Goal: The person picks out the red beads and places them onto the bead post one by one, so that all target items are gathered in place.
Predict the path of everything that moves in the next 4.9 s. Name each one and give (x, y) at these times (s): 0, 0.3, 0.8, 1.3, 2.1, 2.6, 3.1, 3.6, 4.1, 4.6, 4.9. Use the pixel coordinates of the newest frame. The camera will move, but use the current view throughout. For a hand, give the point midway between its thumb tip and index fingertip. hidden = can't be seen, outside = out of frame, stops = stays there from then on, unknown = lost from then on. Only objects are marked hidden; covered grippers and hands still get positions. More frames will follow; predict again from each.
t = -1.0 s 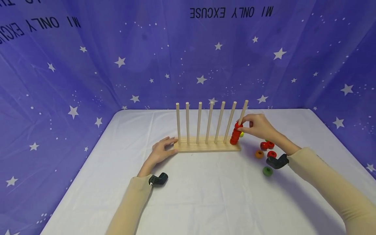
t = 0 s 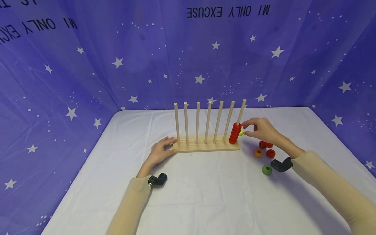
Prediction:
red wooden bead: (263, 144) (263, 144) (263, 144) (263, 144) (263, 145) (262, 145) (262, 144) (262, 139) (261, 133) (260, 125) (259, 121)
right hand: (243, 130) (248, 131) (256, 135) (260, 141) (261, 146) (261, 146) (260, 146) (261, 141) (260, 135) (259, 126) (258, 122)

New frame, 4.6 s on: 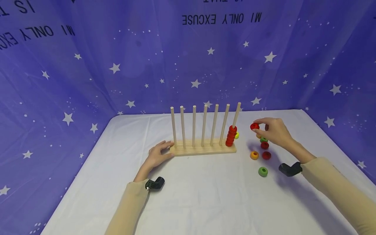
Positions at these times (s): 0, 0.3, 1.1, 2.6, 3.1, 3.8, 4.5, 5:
red wooden bead: (254, 127) (253, 123) (253, 115) (246, 99) (241, 100) (239, 103) (238, 107) (237, 112)
right hand: (254, 128) (253, 124) (253, 116) (246, 99) (242, 99) (239, 103) (239, 107) (238, 112)

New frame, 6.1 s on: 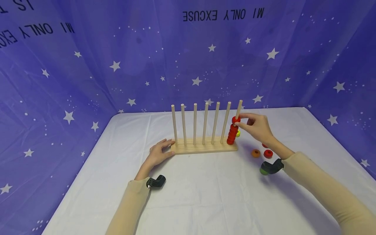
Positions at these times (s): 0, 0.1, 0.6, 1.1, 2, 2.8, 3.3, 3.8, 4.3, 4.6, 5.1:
right hand: (237, 120) (236, 121) (236, 123) (238, 124) (256, 128) (266, 137) (267, 140) (267, 141) stops

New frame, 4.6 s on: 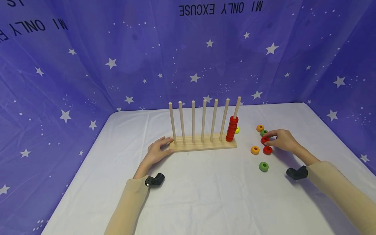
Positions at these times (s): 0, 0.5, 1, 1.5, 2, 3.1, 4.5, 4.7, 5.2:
red wooden bead: (265, 140) (265, 140) (264, 135) (262, 129) (258, 125) (255, 111) (245, 97) (242, 97) (239, 98)
right hand: (265, 141) (265, 140) (264, 134) (262, 130) (258, 125) (255, 111) (245, 97) (242, 96) (239, 97)

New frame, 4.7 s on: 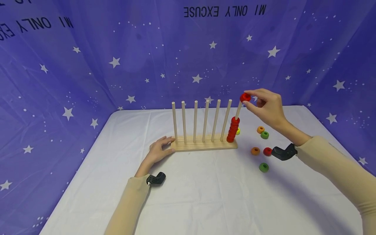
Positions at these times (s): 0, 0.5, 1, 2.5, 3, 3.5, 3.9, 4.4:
red wooden bead: (245, 98) (242, 99) (241, 100) (238, 109) (237, 113) stops
right hand: (245, 97) (242, 98) (240, 100) (238, 110) (236, 114) (236, 117) (238, 117) (245, 121)

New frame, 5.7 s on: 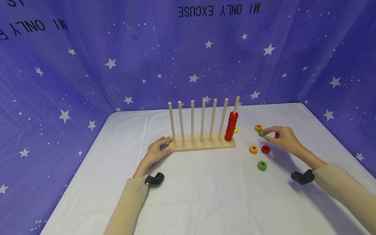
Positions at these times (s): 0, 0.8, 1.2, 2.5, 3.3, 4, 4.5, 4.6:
red wooden bead: (266, 149) (266, 149) (265, 149) (264, 147) (263, 134) (258, 127) (254, 119) (254, 117)
right hand: (265, 135) (266, 147) (266, 149) (265, 147) (262, 135) (257, 127) (254, 120) (253, 118)

